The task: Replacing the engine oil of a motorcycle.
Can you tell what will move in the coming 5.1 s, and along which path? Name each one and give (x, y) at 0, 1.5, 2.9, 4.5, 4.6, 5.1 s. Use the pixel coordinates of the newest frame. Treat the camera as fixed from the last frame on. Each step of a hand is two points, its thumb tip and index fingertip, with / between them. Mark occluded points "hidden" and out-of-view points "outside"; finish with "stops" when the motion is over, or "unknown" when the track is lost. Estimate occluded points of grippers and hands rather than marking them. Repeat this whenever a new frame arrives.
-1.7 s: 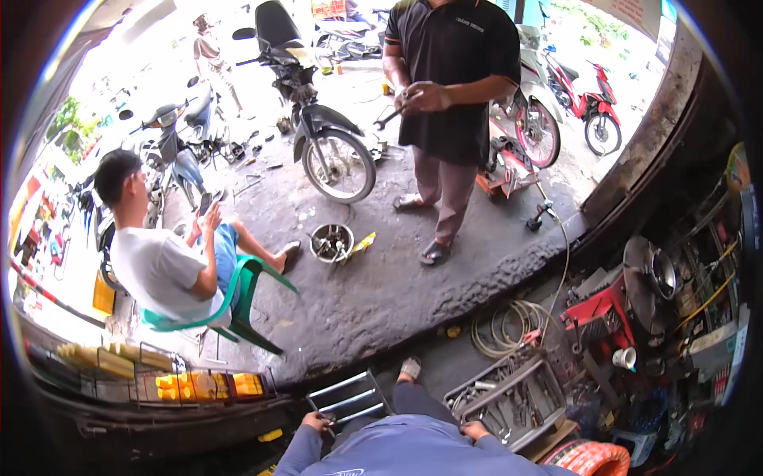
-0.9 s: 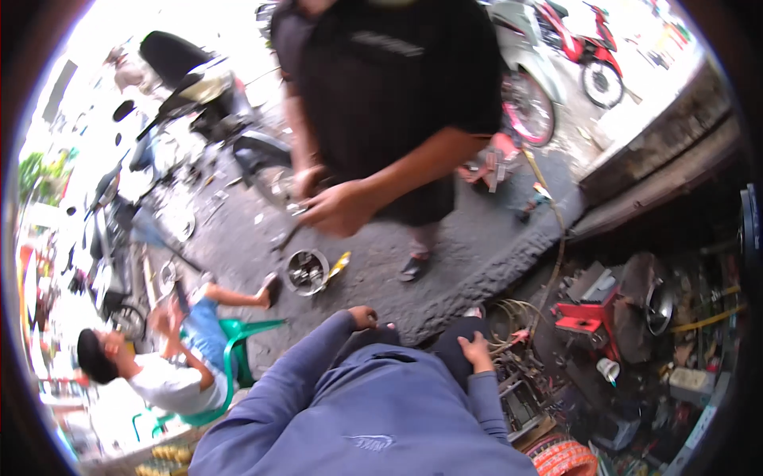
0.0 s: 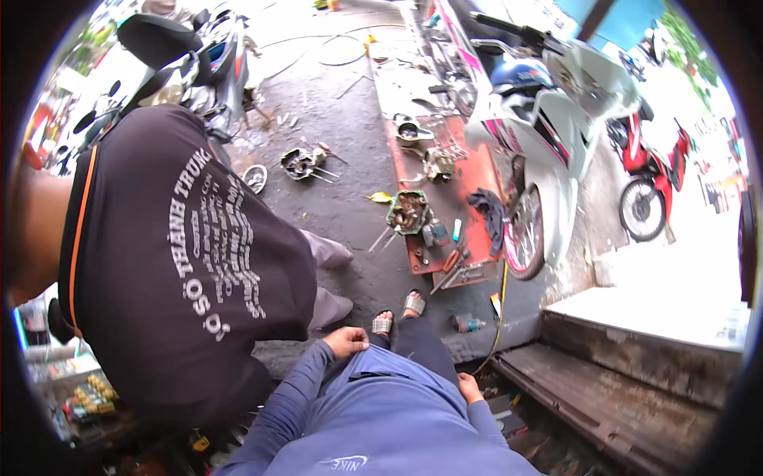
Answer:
gold engine oil bottle with red label: hidden (335, 8) (335, 8) (296, 11) stops
L-shaped metal socket wrench: hidden hidden outside (343, 5) stops
small red bottle cap: hidden hidden outside (293, 5) stops
left hand: (371, 346)/(368, 348) (271, 116)/(270, 118) outside (289, 6)/(286, 6) (292, 3)/outside (344, 1)/(347, 3)
right hand: (454, 373)/(452, 375) (426, 163)/(434, 170) outside (343, 2)/(342, 3) (342, 1)/(340, 2) (341, 2)/(347, 3)

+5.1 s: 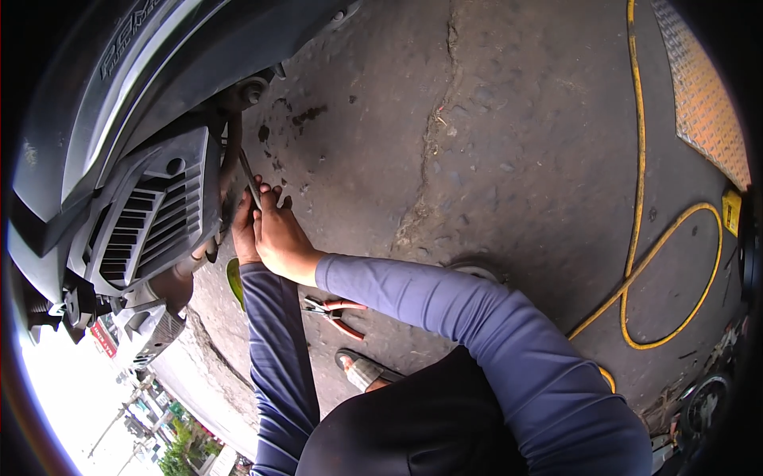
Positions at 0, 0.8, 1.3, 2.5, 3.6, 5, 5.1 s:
gold engine oil bottle with red label: (279, 368) (279, 368) (279, 368) (254, 407) (323, 277) (290, 300) (282, 310)
L-shaped metal socket wrench: (252, 181) (309, 173) (289, 158) (286, 230) stops
small red bottle cap: (264, 393) (264, 393) (264, 393) (236, 388) (284, 249) (254, 273) (253, 289)
left hand: (242, 194)/(258, 177) (269, 160)/(275, 144) (281, 150)/(281, 137) (250, 391)/(233, 380) (312, 253)/(302, 232) (286, 276)/(266, 261) (284, 295)/(263, 277)
right hand: (259, 215)/(266, 179) (281, 170)/(285, 180) (302, 155)/(280, 141) (228, 395)/(219, 394) (311, 229)/(329, 222) (257, 299)/(267, 287) (264, 310)/(272, 303)

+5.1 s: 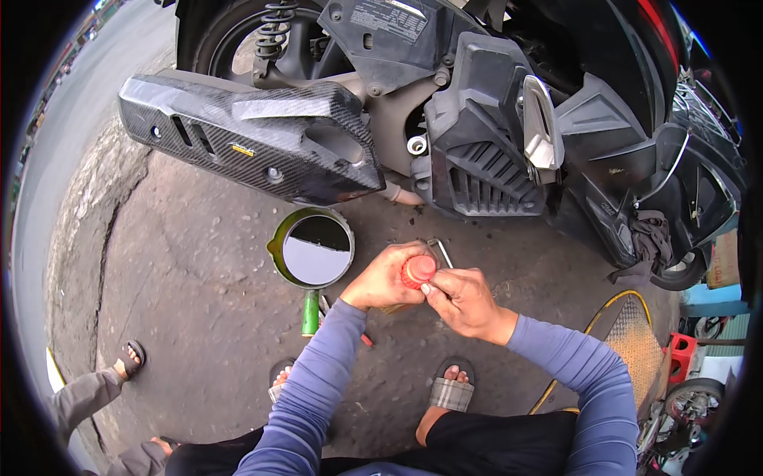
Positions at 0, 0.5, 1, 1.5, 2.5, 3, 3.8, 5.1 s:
gold engine oil bottle with red label: (399, 297) (410, 288) (432, 368) (428, 308) (437, 303) (422, 317) (430, 303) (413, 286)
small red bottle cap: (421, 268) (416, 266) (471, 346) (450, 307) (486, 273) (471, 259) (468, 234) hidden
thin red plastic seal strip: hidden hidden (355, 345) (407, 331) (485, 305) stops
left hand: (428, 292)/(425, 268) (435, 288)/(426, 263) (459, 339)/(463, 322) (460, 315)/(461, 293) (461, 304)/(457, 284) (483, 276)/(466, 294) (469, 253)/(459, 259) (433, 203)/(421, 224)
right hand: (429, 290)/(443, 292) (428, 288)/(440, 280) (412, 332)/(416, 322) (461, 324)/(462, 304) (490, 290)/(494, 274) (497, 276)/(490, 243) (476, 248)/(476, 226) (410, 308)/(423, 257)

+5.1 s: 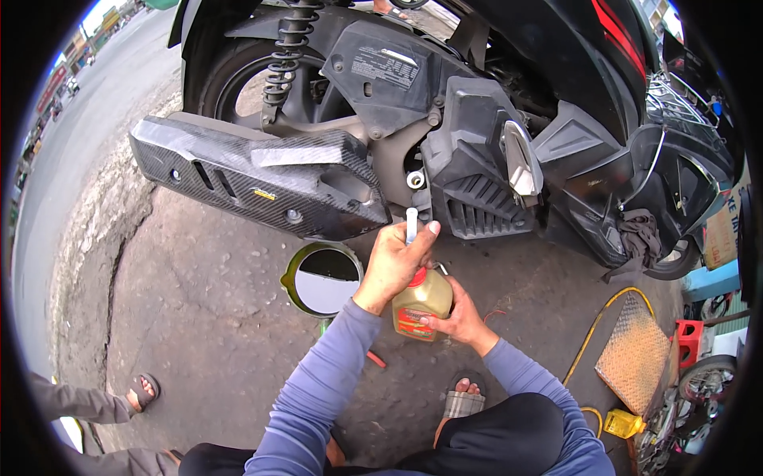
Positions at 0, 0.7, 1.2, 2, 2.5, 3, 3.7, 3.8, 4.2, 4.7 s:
gold engine oil bottle with red label: (422, 306) (430, 313) (380, 99) (392, 95) stops
left hand: (435, 230)/(426, 249) (410, 345)/(429, 342) (359, 115)/(366, 70) (387, 116)/(370, 74) (388, 112)/(374, 80) (388, 108)/(373, 82) (387, 107)/(372, 76) (387, 108)/(367, 70) (392, 125)/(354, 51) (386, 124)/(368, 83)
right hand: (422, 326)/(429, 279) (447, 295)/(437, 279) (420, 174)/(454, 56) (407, 107)/(424, 68) (410, 104)/(436, 79) (411, 99)/(436, 73) (405, 95)/(416, 67) (392, 96)/(401, 59) (370, 132)/(431, 31) (408, 116)/(421, 63)

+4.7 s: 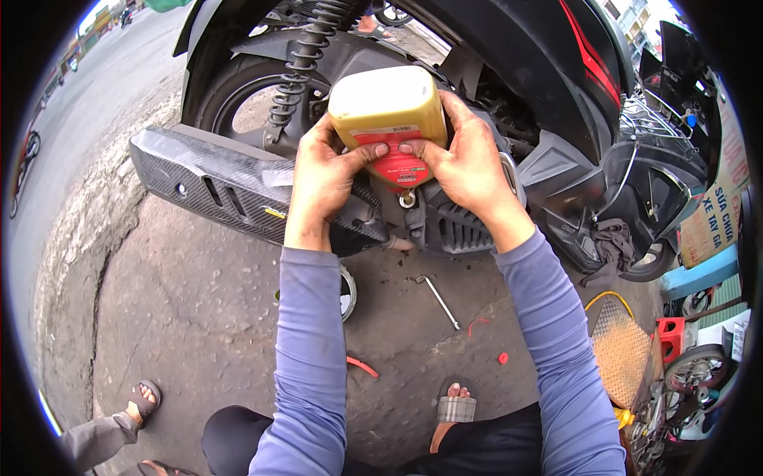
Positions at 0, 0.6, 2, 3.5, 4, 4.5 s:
left hand: (388, 151)/(371, 112) (383, 141)/(369, 115) (393, 154)/(362, 99) (393, 143)/(373, 103) (392, 147)/(369, 103) (391, 147)/(365, 104)
right hand: (408, 144)/(421, 96) (414, 131)/(419, 105) (403, 149)/(420, 94) (395, 145)/(408, 82) (401, 143)/(422, 77) (399, 142)/(423, 80)

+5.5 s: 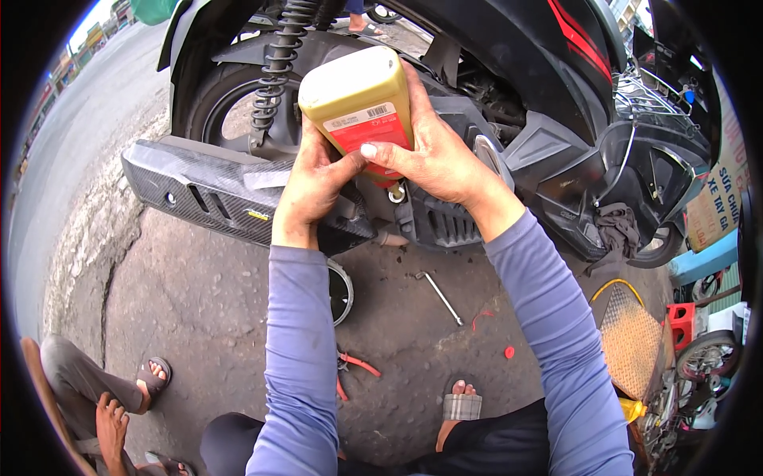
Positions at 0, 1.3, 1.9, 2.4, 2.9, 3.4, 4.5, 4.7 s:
left hand: (372, 152)/(336, 93) (362, 150)/(370, 110) (343, 152)/(351, 115) (356, 166)/(350, 119) (376, 146)/(360, 108) (372, 148)/(351, 130) (376, 145)/(350, 90) (372, 151)/(347, 91)
right hand: (365, 154)/(400, 69) (414, 140)/(420, 82) (401, 141)/(402, 90) (414, 153)/(421, 102) (414, 143)/(404, 89) (407, 141)/(415, 94) (412, 142)/(408, 89) (406, 145)/(402, 91)

